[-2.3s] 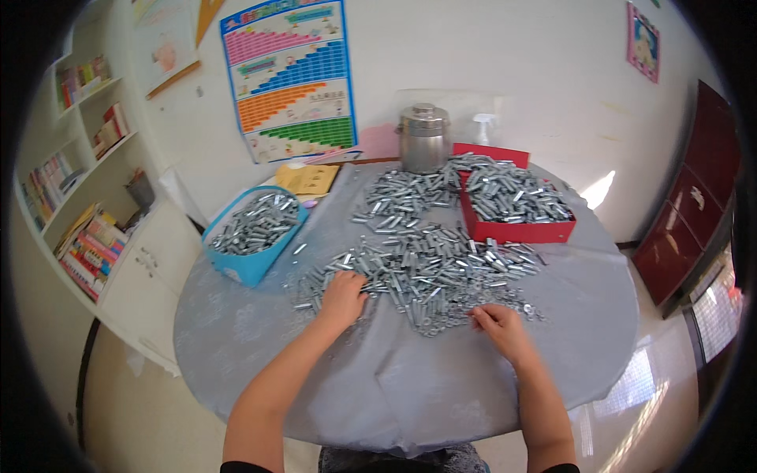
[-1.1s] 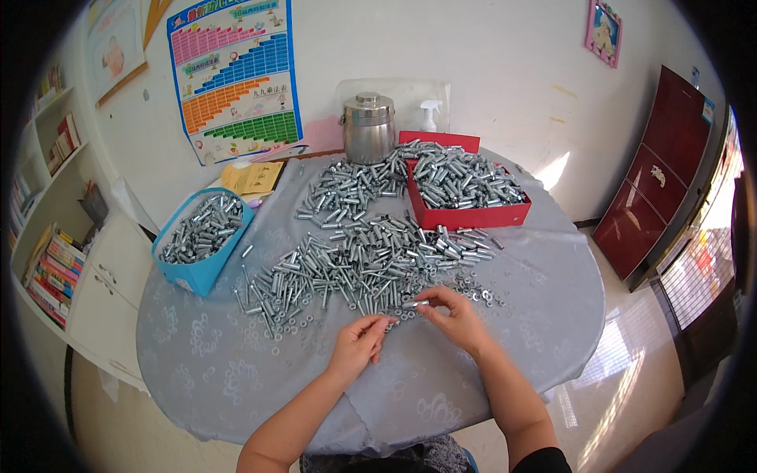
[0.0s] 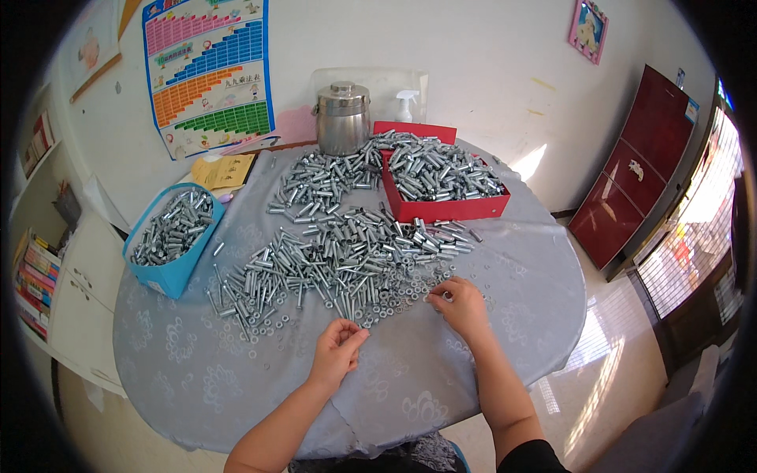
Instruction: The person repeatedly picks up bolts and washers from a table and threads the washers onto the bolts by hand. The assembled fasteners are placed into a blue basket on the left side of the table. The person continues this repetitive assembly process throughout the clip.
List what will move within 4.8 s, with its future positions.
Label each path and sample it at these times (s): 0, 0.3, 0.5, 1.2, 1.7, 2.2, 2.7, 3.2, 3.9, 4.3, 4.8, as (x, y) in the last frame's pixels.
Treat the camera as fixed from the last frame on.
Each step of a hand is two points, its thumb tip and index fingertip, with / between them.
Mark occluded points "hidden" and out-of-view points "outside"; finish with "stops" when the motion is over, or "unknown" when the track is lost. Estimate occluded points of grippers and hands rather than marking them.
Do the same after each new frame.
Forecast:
silver threaded bolt: hidden hidden hidden hidden hidden (367, 328) (368, 335) (366, 341) (366, 340) (359, 334) (347, 332)
silver metal sleeve: hidden hidden hidden hidden hidden hidden hidden (363, 344) (363, 344) (355, 340) (344, 337)
small metal washer: hidden hidden hidden hidden hidden (381, 323) (373, 331) (374, 334) (372, 334) (366, 325) (354, 324)
left hand: (366, 333)/(358, 334) (371, 335)/(363, 335) (371, 335)/(363, 335) (373, 335)/(365, 337) (373, 335)/(366, 338) (366, 330)/(365, 333) (364, 329)/(364, 333) (365, 329)/(369, 335) (365, 329)/(368, 333) (356, 325)/(362, 328) (345, 319)/(350, 321)
right hand: (431, 300)/(435, 294) (426, 303)/(431, 297) (427, 302)/(433, 296) (403, 314)/(406, 303) (402, 315)/(404, 306) (388, 327)/(389, 321) (381, 335)/(381, 326) (381, 339)/(381, 329) (382, 339)/(380, 331) (386, 324)/(382, 317) (383, 326)/(383, 317)

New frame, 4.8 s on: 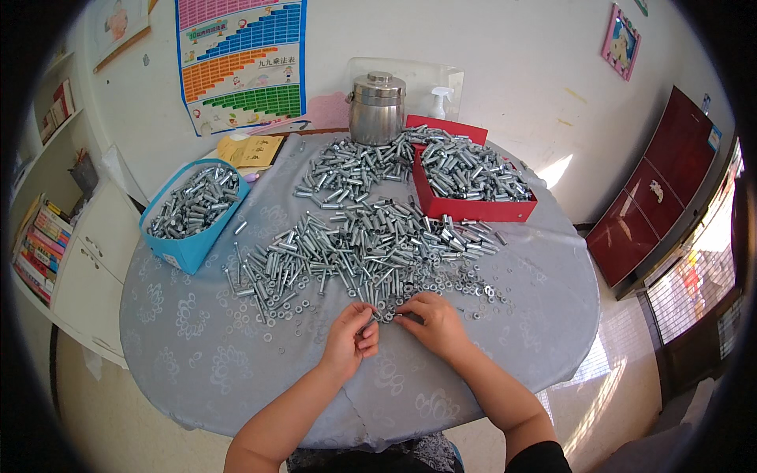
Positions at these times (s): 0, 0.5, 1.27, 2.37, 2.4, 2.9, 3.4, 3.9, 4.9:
silver metal sleeve: (364, 328) (373, 329) (376, 331) (382, 321) (380, 320) hidden hidden hidden hidden
silver threaded bolt: hidden hidden hidden hidden hidden hidden hidden (322, 285) (393, 305)
left hand: (367, 309)/(372, 312) (375, 315)/(379, 319) (378, 322)/(384, 317) (372, 317)/(375, 304) (373, 316)/(375, 304) (250, 239)/(254, 241) (237, 232)/(229, 219) (325, 291)/(314, 292) (390, 317)/(390, 320)
right hand: (403, 320)/(404, 311) (409, 327)/(406, 315) (399, 330)/(396, 321) (406, 310)/(396, 321) (406, 310)/(397, 322) (411, 308)/(406, 312) (420, 310)/(418, 309) (451, 282)/(450, 279) (455, 258)/(458, 246)

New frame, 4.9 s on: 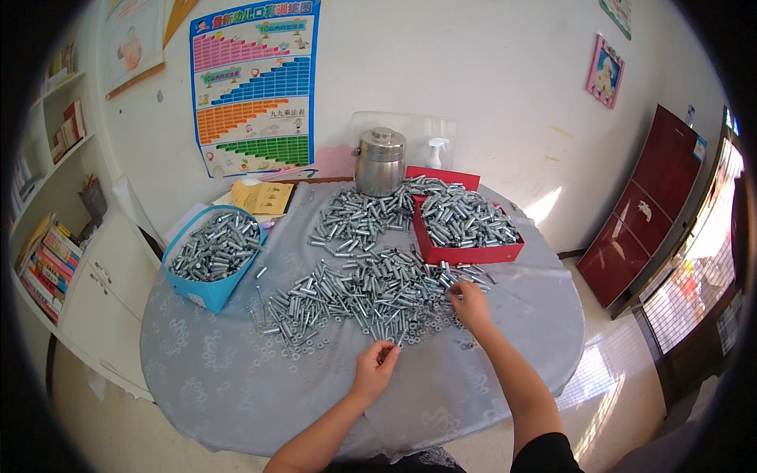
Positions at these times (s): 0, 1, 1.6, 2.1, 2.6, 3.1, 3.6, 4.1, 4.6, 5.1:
silver metal sleeve: (452, 291) (419, 339) (419, 341) (404, 352) stops
right hand: (450, 297)/(453, 287) (423, 341)/(425, 330) (423, 343)/(424, 332) (431, 340)/(432, 332) (480, 328)/(485, 323) (433, 345)/(432, 340) (425, 345)/(428, 339) (421, 348)/(417, 340) stops

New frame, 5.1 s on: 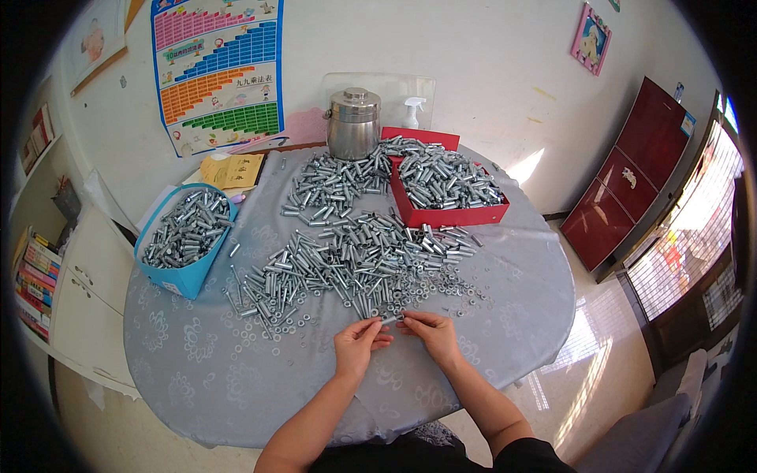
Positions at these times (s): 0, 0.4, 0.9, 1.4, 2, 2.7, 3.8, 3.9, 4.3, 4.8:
small hex nut: hidden hidden (466, 312) (414, 318) (413, 323) (395, 311) hidden hidden hidden hidden
left hand: (377, 323)/(380, 319) (383, 326)/(387, 323) (379, 325)/(385, 321) (380, 324)/(385, 322) (387, 326)/(391, 324) (367, 318)/(373, 316) (263, 318)/(253, 315) (262, 325)/(251, 319) (267, 324)/(255, 313) (268, 328)/(259, 323)
right hand: (409, 319)/(403, 312) (409, 322)/(405, 316) (462, 317)/(462, 306) (420, 324)/(416, 313) (417, 313)/(414, 323) (413, 315)/(402, 322) (435, 304)/(425, 308) (433, 304)/(423, 308) (443, 294)/(440, 285) (448, 266)/(448, 259)

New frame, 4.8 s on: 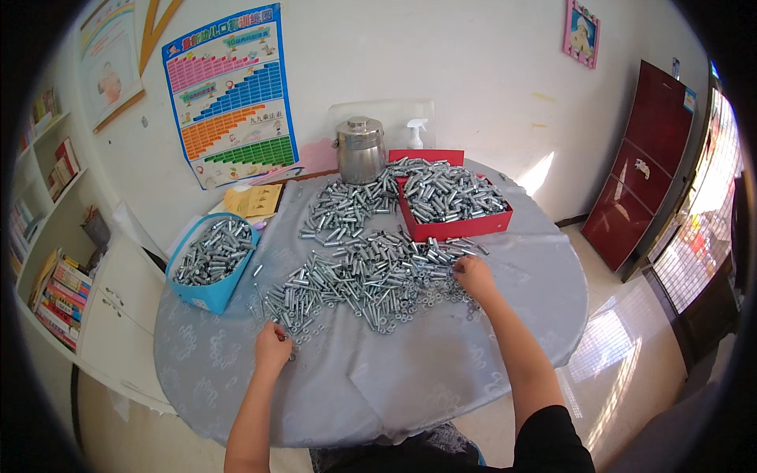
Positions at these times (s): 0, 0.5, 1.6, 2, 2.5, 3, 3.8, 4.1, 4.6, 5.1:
silver threaded bolt: (282, 336) (340, 343) (383, 329) (391, 333) stops
silver metal sleeve: (458, 268) (417, 319) (385, 328) (394, 332) stops
small metal washer: hidden hidden hidden hidden hidden (423, 314) (406, 328) (399, 331) hidden hidden
small hex nut: hidden hidden hidden hidden hidden hidden hidden hidden (430, 304) (407, 326)
left hand: (288, 340)/(279, 335) (328, 337)/(325, 336) (372, 332)/(375, 332) (380, 336)/(382, 334) stops
right hand: (457, 276)/(457, 270) (419, 322)/(420, 311) (426, 318)/(426, 309) (427, 318)/(431, 312) (432, 311)/(431, 307) (425, 316)/(426, 312) (411, 329)/(407, 324) (405, 333)/(400, 325) (431, 308)/(436, 300) (412, 329)/(408, 320)

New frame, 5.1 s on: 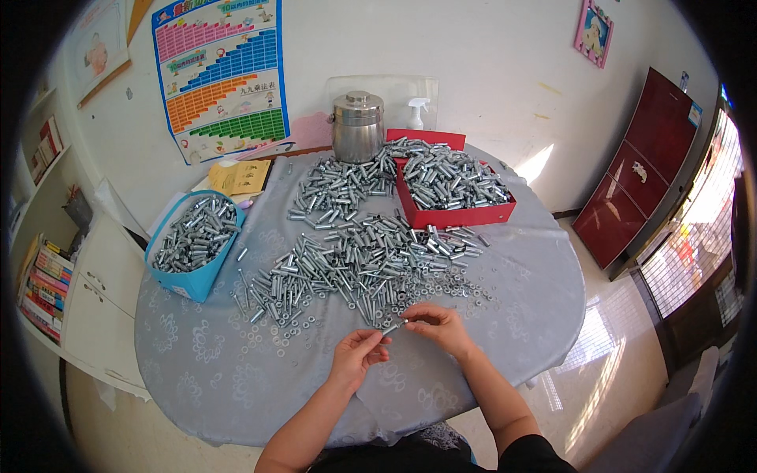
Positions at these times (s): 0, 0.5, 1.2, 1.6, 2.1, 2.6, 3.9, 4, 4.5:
small hex nut: (406, 320) (400, 329) (388, 326) (395, 324) hidden hidden hidden hidden hidden
silver metal sleeve: hidden hidden hidden hidden hidden hidden (290, 316) (307, 317) (335, 334)
left hand: (375, 335)/(378, 334) (374, 334)/(377, 333) (369, 331)/(371, 331) (367, 330)/(369, 329) (301, 301)/(302, 302) (205, 239)/(203, 231) (295, 323)/(289, 318) (308, 325)/(303, 319) (332, 340)/(330, 327)
right hand: (411, 324)/(407, 315) (405, 327)/(404, 324) (410, 321)/(402, 328) (411, 317)/(399, 324) (419, 311)/(411, 324) (419, 309)/(412, 321) (391, 309)/(392, 302) (367, 315)/(372, 306) (374, 316)/(374, 306)

